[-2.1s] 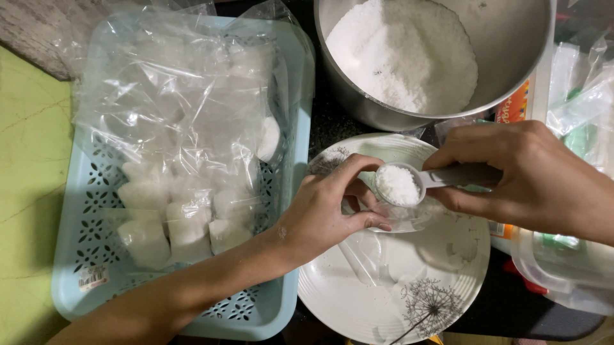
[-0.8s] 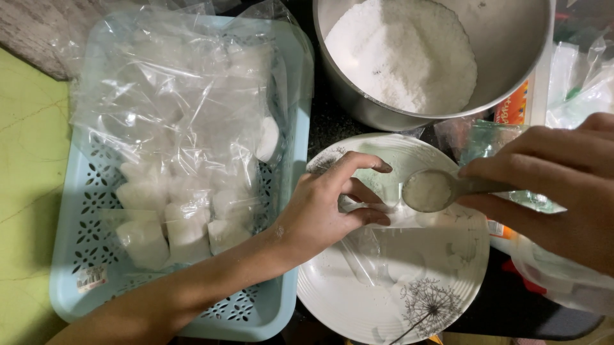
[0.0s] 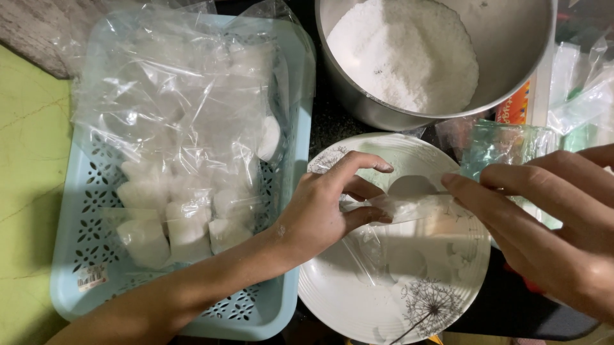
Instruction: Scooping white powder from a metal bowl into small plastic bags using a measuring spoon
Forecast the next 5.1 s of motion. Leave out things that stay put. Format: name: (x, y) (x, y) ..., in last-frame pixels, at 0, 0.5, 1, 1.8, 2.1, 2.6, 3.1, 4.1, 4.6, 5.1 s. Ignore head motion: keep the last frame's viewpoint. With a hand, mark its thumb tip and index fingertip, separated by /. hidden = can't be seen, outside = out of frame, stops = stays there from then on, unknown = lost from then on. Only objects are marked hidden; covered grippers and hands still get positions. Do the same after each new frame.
gray plastic measuring spoon: (432, 195) (440, 83) (376, 52) (444, 122) (449, 165) (451, 192) (451, 166) (450, 171) (452, 171) (438, 187)
small clear plastic bag: (403, 209) (401, 207) (399, 203) (397, 202) (397, 206) (388, 202) (396, 207) (397, 204) (397, 203) (393, 199)
left hand: (393, 222)/(387, 172) (382, 212)/(385, 175) (385, 211)/(382, 177) (382, 207)/(378, 169) (384, 213)/(377, 176) (377, 204)/(376, 169) (366, 204)/(375, 170) (382, 214)/(373, 165) (386, 216)/(374, 166) (388, 212)/(375, 164)
right hand: (476, 201)/(453, 179) (478, 74)/(485, 73) (406, 39)/(386, 56) (463, 143)/(453, 120) (458, 179)/(442, 150) (464, 206)/(448, 181) (465, 185)/(450, 151) (467, 190)/(446, 156) (471, 191)/(452, 156) (463, 202)/(455, 165)

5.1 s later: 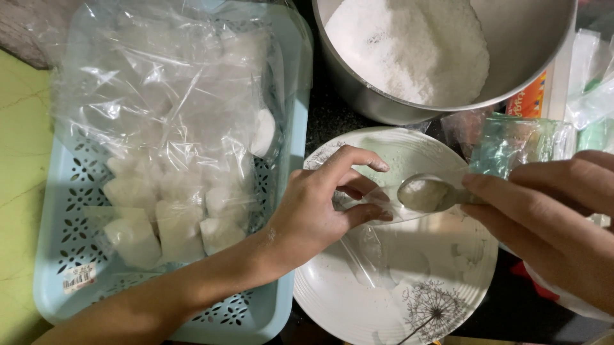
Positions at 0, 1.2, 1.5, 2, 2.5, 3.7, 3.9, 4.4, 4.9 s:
gray plastic measuring spoon: (449, 195) (422, 14) (381, 64) (431, 69) (464, 137) (450, 170) (442, 176) (443, 174) (415, 174)
small clear plastic bag: (401, 207) (400, 200) (399, 198) (400, 198) (402, 201) (404, 198) (402, 198) (397, 202) (365, 207)
left hand: (395, 220)/(382, 170) (384, 207)/(378, 173) (384, 206)/(377, 175) (383, 201)/(379, 171) (388, 206)/(376, 173) (393, 213)/(379, 167) (393, 212)/(378, 167) (394, 210)/(380, 175) (388, 196)/(387, 180)
right hand: (474, 210)/(467, 171) (449, 2)/outside (407, 49)/(390, 59) (457, 60)/(450, 59) (480, 155)/(461, 119) (473, 178)/(468, 147) (471, 183)/(460, 158) (464, 174)/(459, 163) (396, 201)/(392, 164)

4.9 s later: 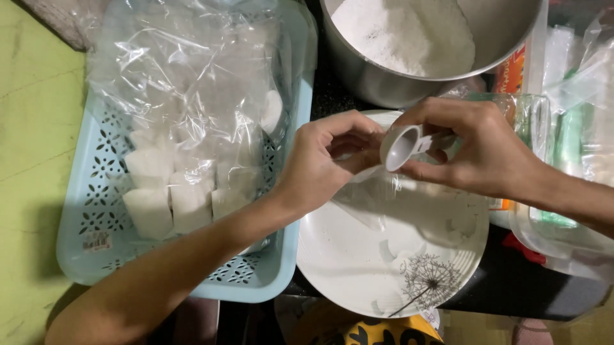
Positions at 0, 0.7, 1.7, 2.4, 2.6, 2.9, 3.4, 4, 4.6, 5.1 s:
gray plastic measuring spoon: (414, 146) (524, 141) (595, 101) (430, 151) (438, 157) (445, 158) (460, 155) (456, 145) (424, 185) (431, 8)
small clear plastic bag: (369, 171) (404, 149) (438, 161) (371, 218) stops
small clear plastic bag: hidden hidden hidden (375, 161) (386, 156) (383, 157) (392, 167) (399, 163) (383, 167) (407, 173)
left hand: (390, 160)/(389, 144) (392, 166)/(392, 161) (411, 199)/(410, 185) (396, 177)/(392, 128) (395, 161)/(393, 151) (403, 178)/(399, 124) (396, 166)/(387, 139) (395, 183)/(400, 149) (390, 181)/(396, 167) (396, 181)/(393, 168)
right hand: (397, 171)/(394, 137) (439, 159)/(443, 121) (502, 114)/(489, 130) (426, 150)/(425, 135) (444, 145)/(419, 133) (439, 148)/(420, 135) (439, 173)/(421, 129) (430, 166)/(427, 153) (421, 192)/(402, 160) (452, 0)/(446, 1)

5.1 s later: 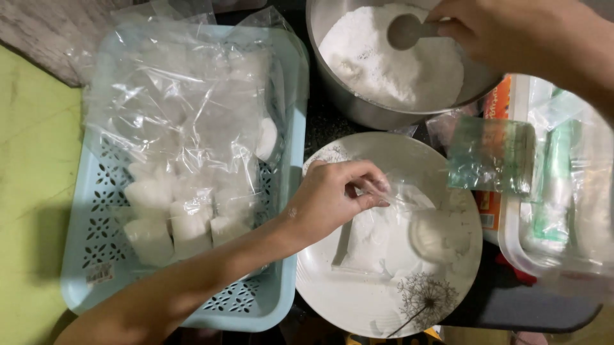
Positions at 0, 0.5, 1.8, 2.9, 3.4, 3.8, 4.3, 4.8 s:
gray plastic measuring spoon: (419, 31) (347, 67) (432, 67) (444, 147) (441, 155) (429, 158) (430, 148) (419, 39)
small clear plastic bag: (401, 196) (403, 195) (406, 186) (407, 182) (403, 180) (400, 177) stops
left hand: (390, 204)/(387, 192) (390, 206)/(386, 193) (392, 202)/(386, 184) (392, 201)/(373, 182) (394, 198)/(385, 179) stops
right hand: (439, 24)/(434, 23) (364, 59)/(363, 65) (457, 78)/(448, 64) (470, 164)/(452, 127) (464, 166)/(452, 138) (461, 158)/(450, 141) (462, 149)/(446, 132) (450, 20)/(433, 27)

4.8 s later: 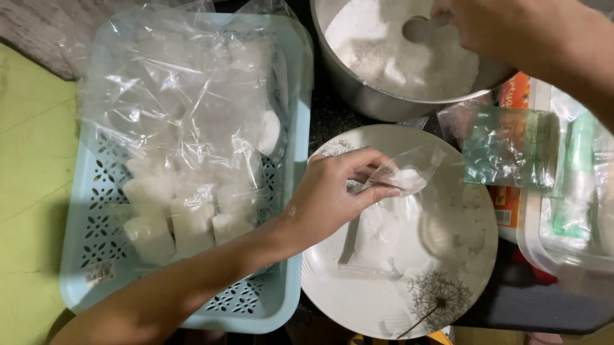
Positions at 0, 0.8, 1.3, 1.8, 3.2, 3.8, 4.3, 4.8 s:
gray plastic measuring spoon: (429, 26) (435, 60) (455, 112) (440, 132) (445, 68) (400, 82) (452, 85) (446, 130)
small clear plastic bag: (407, 173) (405, 174) (402, 172) (402, 169) (399, 168) stops
left hand: (400, 196)/(393, 173) (398, 196)/(391, 173) (396, 194)/(391, 165) (394, 191)/(380, 173) (395, 189)/(391, 168) (389, 190)/(388, 167) stops
right hand: (462, 4)/(444, 13) (458, 61)/(448, 56) (476, 132)/(459, 96) (460, 143)/(448, 116) (468, 74)/(461, 55) (421, 75)/(413, 73) (476, 94)/(464, 81) (474, 142)/(451, 110)

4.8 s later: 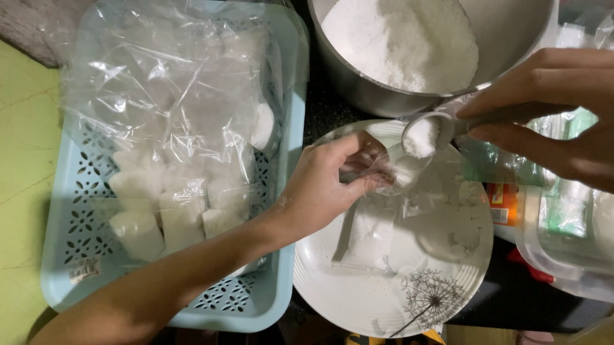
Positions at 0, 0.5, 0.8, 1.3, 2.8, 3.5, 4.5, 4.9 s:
gray plastic measuring spoon: (451, 127) (443, 124) (438, 138) (458, 139) (447, 157) (429, 179) (406, 154) (392, 192)
small clear plastic bag: (367, 235) (367, 235) (367, 235) (367, 235) (314, 163) (260, 173) (258, 167) hidden
small clear plastic bag: (399, 169) (399, 169) (395, 165) (391, 155) (322, 137) (258, 152) (258, 142) hidden
left hand: (387, 185)/(386, 162) (391, 181)/(387, 164) (389, 177)/(387, 157) (394, 182)/(394, 157) (313, 114)/(298, 129) (261, 122)/(243, 132) (359, 187)/(376, 184) (324, 160)/(370, 150)
right hand: (480, 140)/(457, 106) (462, 131)/(464, 111) (438, 169)/(436, 125) (449, 164)/(439, 132) (447, 178)/(418, 158) (441, 189)/(410, 178) (393, 182)/(386, 156) (396, 188)/(392, 164)

